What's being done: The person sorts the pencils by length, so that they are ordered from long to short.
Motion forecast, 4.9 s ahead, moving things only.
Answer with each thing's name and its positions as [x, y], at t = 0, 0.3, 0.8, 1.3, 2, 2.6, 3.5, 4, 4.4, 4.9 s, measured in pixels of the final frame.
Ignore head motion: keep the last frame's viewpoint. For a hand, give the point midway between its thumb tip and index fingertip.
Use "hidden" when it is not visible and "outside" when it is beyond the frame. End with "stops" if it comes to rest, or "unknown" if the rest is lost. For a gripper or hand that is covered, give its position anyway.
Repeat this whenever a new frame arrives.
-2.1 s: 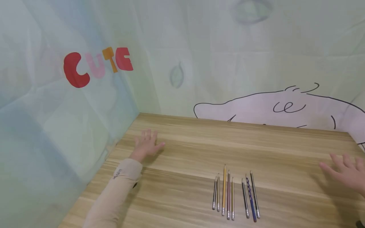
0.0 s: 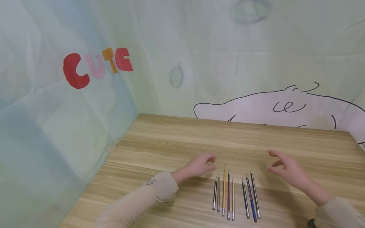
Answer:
yellow pencil: [224, 190] [224, 190] [224, 190] [224, 190] [224, 190] [223, 190] [223, 188] [223, 188] [223, 186] [224, 177]
dark red striped pencil: [229, 194] [229, 194] [229, 194] [229, 194] [229, 194] [228, 194] [233, 195] [234, 194] [235, 193] [235, 180]
left hand: [209, 162] [213, 166] [217, 170] [218, 174] [219, 177] [219, 178] [219, 178] [218, 178] [217, 177] [219, 166]
right hand: [258, 158] [254, 163] [239, 170] [226, 175] [221, 178] [219, 179] [221, 179] [222, 179] [222, 179] [225, 170]

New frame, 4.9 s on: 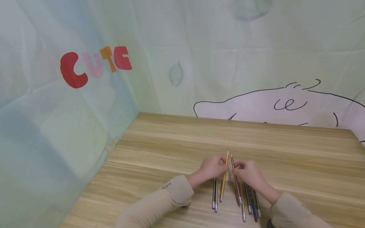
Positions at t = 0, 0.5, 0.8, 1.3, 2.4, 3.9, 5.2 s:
yellow pencil: [225, 176] [228, 162] [228, 157] [228, 156] [215, 154] [212, 150] [212, 150]
dark red striped pencil: [236, 179] [236, 163] [236, 159] [234, 159] [228, 153] [219, 150] [217, 152]
left hand: [219, 165] [221, 151] [221, 147] [221, 146] [209, 144] stops
right hand: [226, 169] [228, 154] [228, 150] [226, 150] [220, 143] [211, 143] [209, 145]

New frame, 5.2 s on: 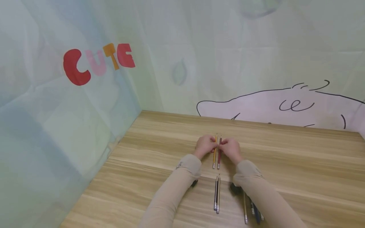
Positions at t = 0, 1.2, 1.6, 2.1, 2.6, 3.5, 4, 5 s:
left hand: [209, 143] [209, 143] [209, 143] [209, 143] [209, 143] [209, 143] [210, 144] [213, 156]
right hand: [212, 145] [212, 146] [212, 146] [213, 145] [213, 145] [214, 145] [218, 146] [239, 151]

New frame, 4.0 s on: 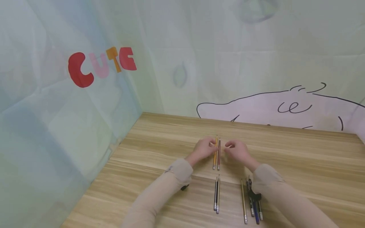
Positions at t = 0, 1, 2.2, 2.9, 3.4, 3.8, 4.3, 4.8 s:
long black striped pencil: [259, 204] [259, 204] [259, 204] [259, 204] [259, 204] [258, 195] [261, 197] [261, 197]
left hand: [210, 145] [213, 156] [223, 173] [240, 186] [246, 188] [246, 188] [247, 188] [246, 191]
right hand: [217, 147] [238, 151] [248, 164] [248, 174] [246, 179] [246, 179] stops

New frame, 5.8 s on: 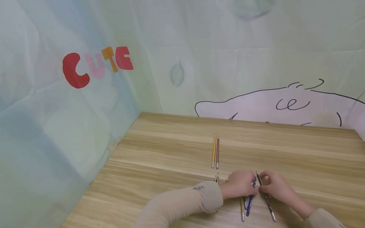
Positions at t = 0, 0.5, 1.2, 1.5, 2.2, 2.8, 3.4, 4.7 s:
blue patterned pencil: [252, 194] [252, 191] [252, 175] [252, 172] [250, 172] [247, 171] [239, 166] [216, 156]
long black striped pencil: [265, 196] [265, 194] [260, 176] [258, 172] [255, 169] [252, 168] [245, 164] [227, 153]
left hand: [245, 188] [247, 185] [246, 166] [245, 163] [243, 162] [240, 161] [232, 156] [209, 149]
right hand: [251, 181] [253, 178] [249, 164] [248, 161] [245, 159] [242, 157] [237, 153] [220, 145]

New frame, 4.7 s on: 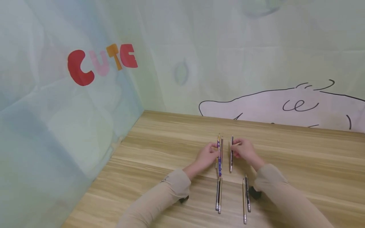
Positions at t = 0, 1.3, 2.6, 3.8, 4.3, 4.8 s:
blue patterned pencil: [220, 157] [216, 157] [216, 156] [228, 154] stops
long black striped pencil: [232, 154] [226, 154] [225, 153] [225, 161] stops
left hand: [212, 149] [209, 149] [209, 147] [222, 145] stops
right hand: [224, 145] [218, 147] [217, 147] [233, 144] [239, 147] [240, 148]

